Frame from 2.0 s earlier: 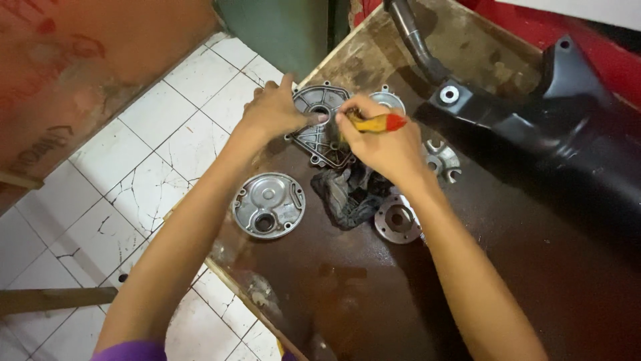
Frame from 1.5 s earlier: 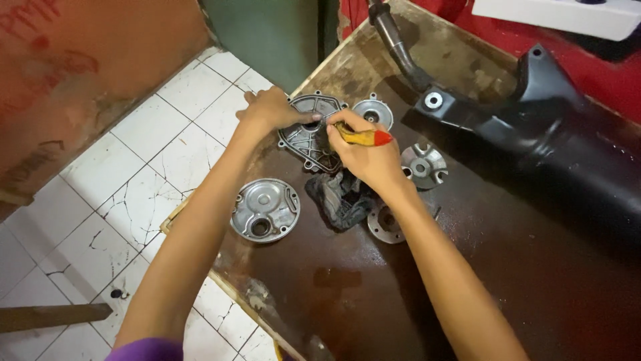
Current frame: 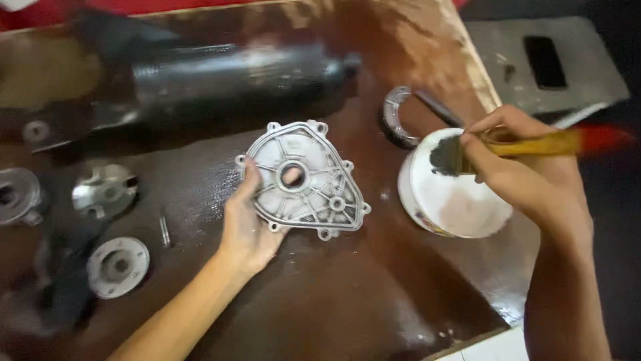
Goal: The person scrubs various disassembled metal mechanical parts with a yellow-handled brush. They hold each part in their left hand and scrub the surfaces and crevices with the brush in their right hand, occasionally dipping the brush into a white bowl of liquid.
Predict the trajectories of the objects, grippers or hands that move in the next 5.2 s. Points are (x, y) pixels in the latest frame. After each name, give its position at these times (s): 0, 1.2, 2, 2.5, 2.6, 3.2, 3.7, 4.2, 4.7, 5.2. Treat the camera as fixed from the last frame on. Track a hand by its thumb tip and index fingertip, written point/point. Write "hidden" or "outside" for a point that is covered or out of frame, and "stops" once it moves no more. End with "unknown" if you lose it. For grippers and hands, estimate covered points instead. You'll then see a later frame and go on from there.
yellow-handled brush with red tip: (526, 146) (364, 196) (372, 193) (375, 192) (375, 195) (403, 177) (389, 186) (387, 182) (380, 180) (375, 189)
large ribbed metal gear cover: (302, 180) (290, 151) (290, 153) (285, 149) (286, 154) (288, 154) (290, 154) (303, 163) (321, 177) (321, 178)
left hand: (253, 159)/(292, 153) (246, 156)/(282, 142) (244, 160)/(284, 143) (237, 162)/(278, 141) (237, 161)/(276, 140) (237, 164)/(274, 144) (239, 160)/(282, 144) (255, 162)/(303, 151) (280, 164)/(314, 162) (275, 160)/(324, 151)
right hand: (466, 142)/(472, 137) (323, 175)/(327, 167) (332, 170)/(335, 159) (333, 166)/(336, 158) (329, 182)/(330, 174) (361, 145)/(368, 141) (348, 154)/(350, 146) (347, 145)/(351, 136) (345, 146)/(351, 137) (330, 169)/(327, 156)

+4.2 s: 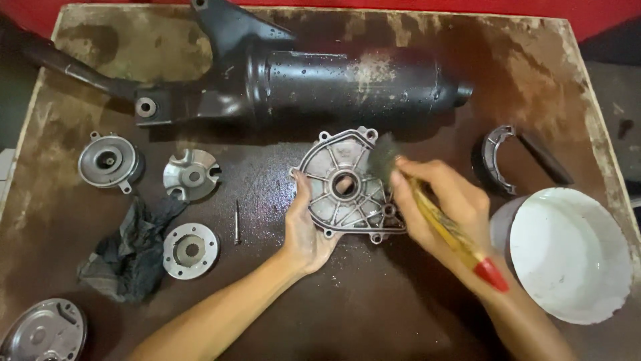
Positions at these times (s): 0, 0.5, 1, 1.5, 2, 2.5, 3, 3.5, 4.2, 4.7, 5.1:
yellow-handled brush with red tip: (438, 218) (428, 213) (422, 223) (411, 233) (402, 247) (414, 235) (432, 221) (440, 216) (424, 233) (430, 228) (449, 206)
large ribbed metal gear cover: (347, 186) (363, 200) (366, 204) (364, 204) (348, 186) (332, 178) (336, 178) (339, 179) (342, 182) (346, 189) (361, 197)
left hand: (295, 175)/(343, 166) (319, 179)/(352, 178) (316, 177)/(365, 170) (311, 173)/(353, 158) (284, 168)/(322, 140) (270, 169)/(303, 136) (275, 171)/(307, 138) (276, 172)/(308, 139) (277, 170)/(310, 138) (283, 170)/(320, 141) (296, 174)/(337, 148)
right hand: (397, 173)/(402, 163) (393, 172)/(400, 163) (375, 195)/(373, 181) (359, 220)/(355, 204) (351, 239)/(345, 222) (365, 214)/(366, 199) (387, 195)/(388, 179) (398, 180)/(404, 167) (370, 227)/(368, 212) (379, 213)/(376, 195) (396, 180)/(402, 164)

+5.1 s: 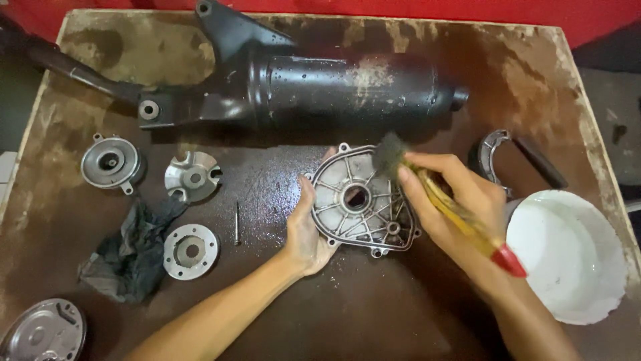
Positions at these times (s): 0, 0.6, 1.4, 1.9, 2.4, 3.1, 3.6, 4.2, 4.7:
yellow-handled brush with red tip: (448, 207) (414, 233) (424, 231) (428, 223) (432, 217) (455, 214) (455, 216) (428, 226) (417, 226)
large ribbed metal gear cover: (361, 199) (362, 201) (337, 180) (337, 177) (333, 176) (334, 177) (350, 192) (350, 189) (366, 205)
left hand: (297, 176)/(337, 151) (308, 178)/(346, 156) (275, 171)/(308, 141) (275, 169)/(304, 139) (271, 169)/(301, 138) (270, 168)/(302, 138) (284, 172)/(320, 145) (287, 172)/(321, 144) (311, 178)/(347, 153)
right hand: (396, 182)/(401, 165) (366, 215)/(365, 194) (378, 217)/(378, 199) (381, 197)/(383, 181) (388, 190)/(392, 175) (407, 186)/(414, 176) (400, 186)/(404, 169) (379, 203)/(380, 185) (376, 192)/(382, 178)

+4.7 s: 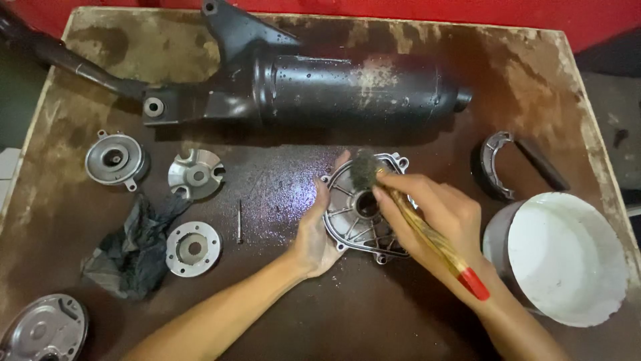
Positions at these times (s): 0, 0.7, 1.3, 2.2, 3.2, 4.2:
yellow-handled brush with red tip: (419, 226) (417, 240) (426, 223) (416, 224) (416, 229) (407, 237)
large ribbed metal gear cover: (368, 205) (340, 183) (342, 183) (338, 179) (339, 182) (338, 184)
left hand: (312, 178)/(348, 153) (282, 168)/(311, 140) stops
right hand: (377, 192)/(384, 177) (372, 236)/(365, 220) (380, 196)/(382, 181) (376, 195)/(380, 182) (369, 203)/(370, 191) (363, 228)/(363, 214)

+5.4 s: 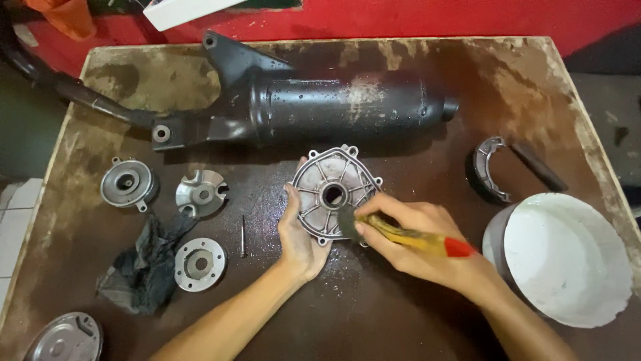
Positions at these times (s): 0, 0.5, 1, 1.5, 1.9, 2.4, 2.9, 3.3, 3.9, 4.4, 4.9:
yellow-handled brush with red tip: (403, 237) (404, 240) (408, 234) (414, 225) (406, 236) (419, 227) (367, 228) (116, 209) (74, 248) (135, 314) (443, 318)
large ribbed metal gear cover: (337, 195) (336, 192) (337, 193) (339, 194) (336, 194) (335, 192) (268, 203) (28, 262) (54, 279) (66, 259) (66, 259)
round metal cover with offset hole: (65, 341) (65, 341) (65, 341) (65, 341) (65, 341) (65, 341) (65, 341) (65, 341) (65, 341) outside (228, 286)
left hand: (284, 182)/(308, 156) (284, 184)/(308, 159) (283, 183)/(307, 157) (285, 183)/(310, 158) (284, 182)/(310, 156) (282, 181)/(307, 154) (188, 205)/(222, 169) outside (18, 293)/outside outside (195, 259)/(199, 257)
right hand: (361, 230)/(361, 217) (361, 228)/(362, 213) (364, 207)/(370, 194) (374, 196)/(377, 181) (361, 222)/(364, 207) (373, 205)/(379, 191) (317, 200)/(325, 185) (54, 224)/(60, 214) (30, 267)/(40, 253) (74, 324)/(72, 313) (349, 275)/(350, 257)

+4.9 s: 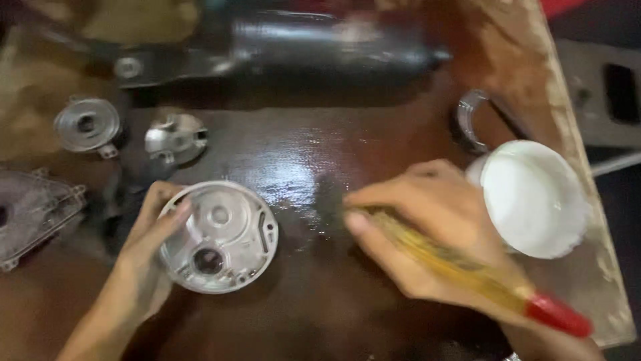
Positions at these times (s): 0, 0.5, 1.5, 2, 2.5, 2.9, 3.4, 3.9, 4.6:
yellow-handled brush with red tip: (451, 263) (548, 169) (414, 141) (411, 148) (416, 159) (403, 181) (412, 172) (422, 171) (422, 164)
round metal cover with offset hole: (218, 237) (343, 138) (353, 138) (347, 136) (348, 139) (347, 139) (343, 137) (339, 130) (341, 131)
left hand: (182, 207)/(186, 207) (335, 132)/(353, 133) (320, 112)/(345, 100) (316, 112)/(340, 99) (314, 114)/(340, 100) (312, 114)/(337, 101) (308, 113)/(331, 99) (303, 113)/(323, 96) (306, 114)/(325, 96)
right hand: (353, 221)/(355, 202) (509, 165)/(511, 164) (369, 126)/(370, 118) (366, 134)/(369, 130) (378, 142)/(380, 139) (376, 149)/(380, 145) (388, 143)/(388, 139) (389, 142)/(392, 142) (382, 145)/(386, 142)

